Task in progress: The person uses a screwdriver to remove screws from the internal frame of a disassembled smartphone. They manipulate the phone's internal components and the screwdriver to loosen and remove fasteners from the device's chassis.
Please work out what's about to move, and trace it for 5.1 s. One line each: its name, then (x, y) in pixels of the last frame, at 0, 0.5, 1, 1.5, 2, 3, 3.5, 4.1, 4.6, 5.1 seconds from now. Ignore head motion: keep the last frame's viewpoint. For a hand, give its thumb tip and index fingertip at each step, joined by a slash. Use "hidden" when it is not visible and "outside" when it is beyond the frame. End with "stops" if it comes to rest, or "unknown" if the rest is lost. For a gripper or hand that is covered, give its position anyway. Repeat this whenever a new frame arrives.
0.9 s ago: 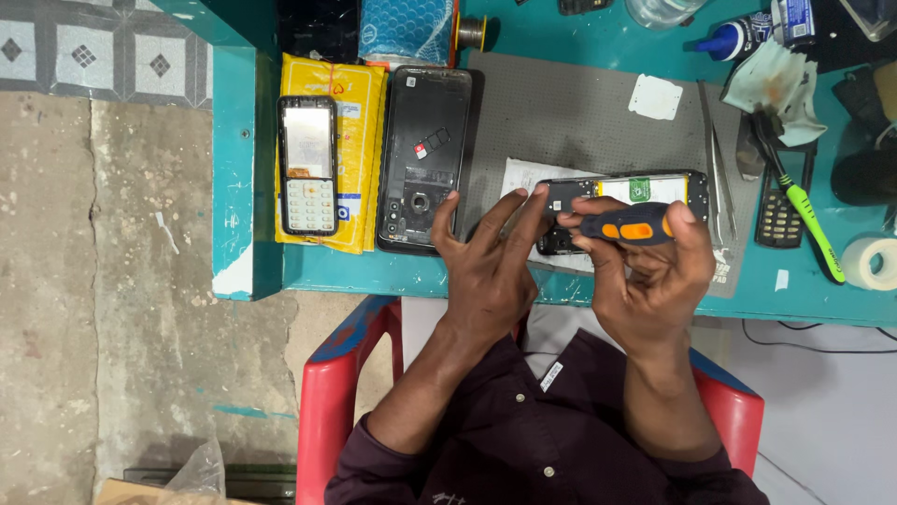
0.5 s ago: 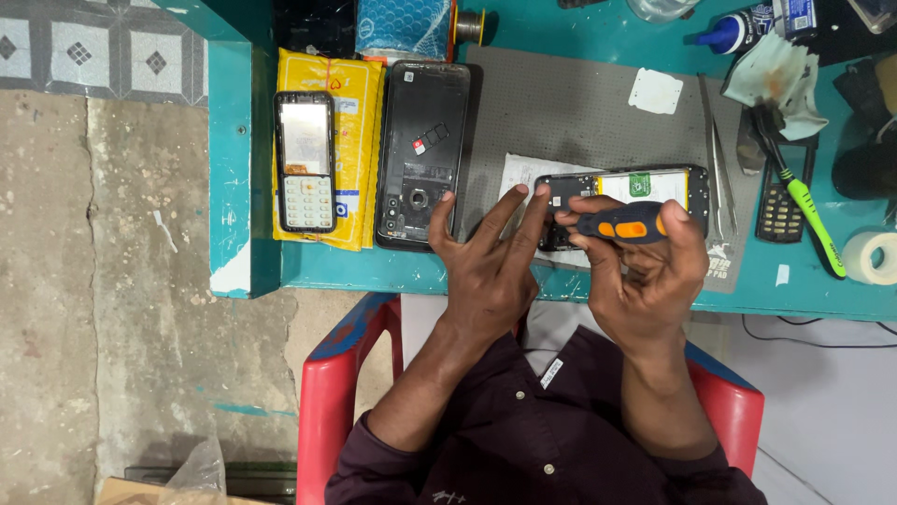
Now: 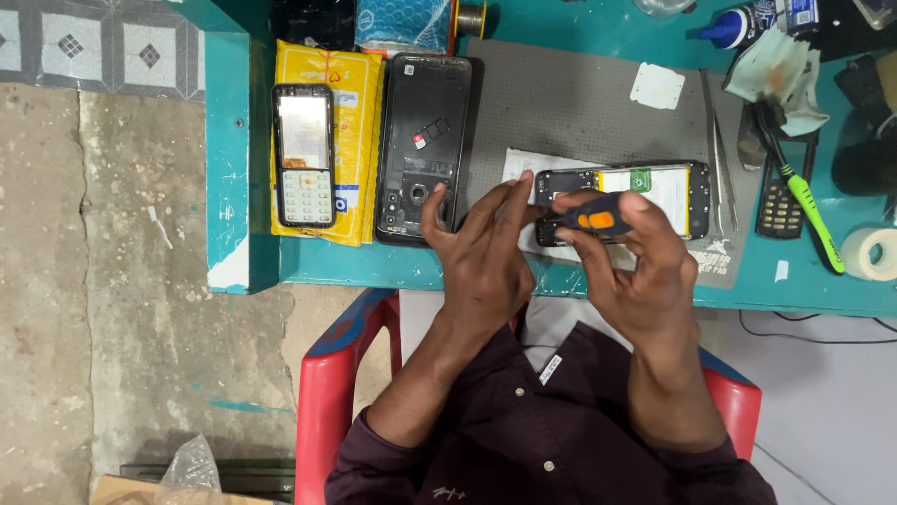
left hand: (504, 230)/(520, 172) (558, 254)/(514, 169) (559, 249)/(504, 166) stops
right hand: (572, 226)/(630, 190) (554, 240)/(602, 178) (541, 237)/(602, 192) (570, 248)/(585, 205) (531, 240)/(590, 193) (551, 244)/(591, 189) (544, 232)/(601, 184) (541, 245)/(591, 193) (570, 222)/(593, 211) (571, 224)/(609, 209)

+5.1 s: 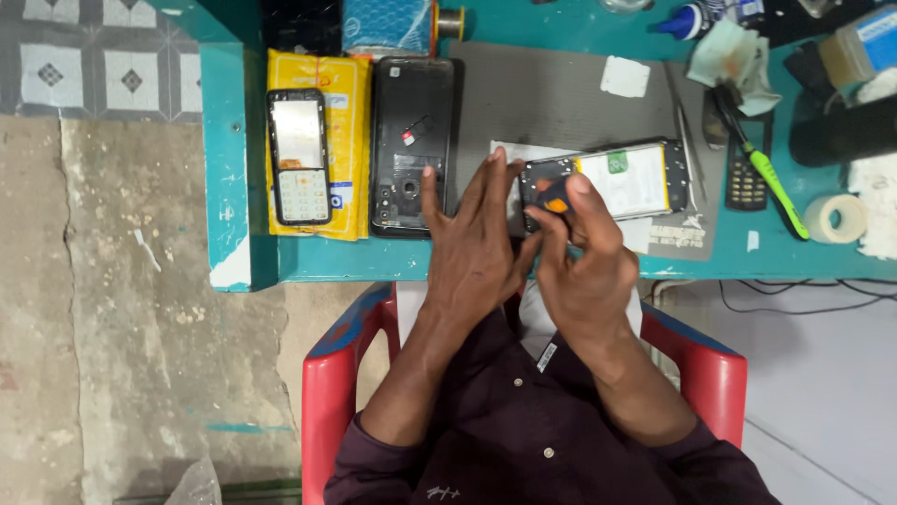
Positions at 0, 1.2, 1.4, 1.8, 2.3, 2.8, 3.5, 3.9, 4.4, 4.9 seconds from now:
black and orange screwdriver: (555, 198) (633, 120) (640, 117) stops
opened smartphone with exposed battery: (604, 188) (596, 206) (601, 210) (599, 212) (595, 210) stops
white printed paper sheet: (568, 198) (568, 198) (568, 198) (568, 198) (568, 198) (546, 196) (536, 190) stops
left hand: (542, 230)/(491, 152) (555, 257)/(536, 168) (553, 263)/(541, 184) (550, 269)/(539, 191) (552, 266)/(536, 188) stops
right hand: (550, 204)/(581, 180) (613, 252)/(633, 134) (621, 254)/(657, 142) (619, 250)/(651, 159) (614, 252)/(655, 158) (606, 254)/(642, 162) (587, 262)/(609, 173) (578, 272)/(594, 180) (566, 275)/(572, 188) (563, 271)/(580, 187)

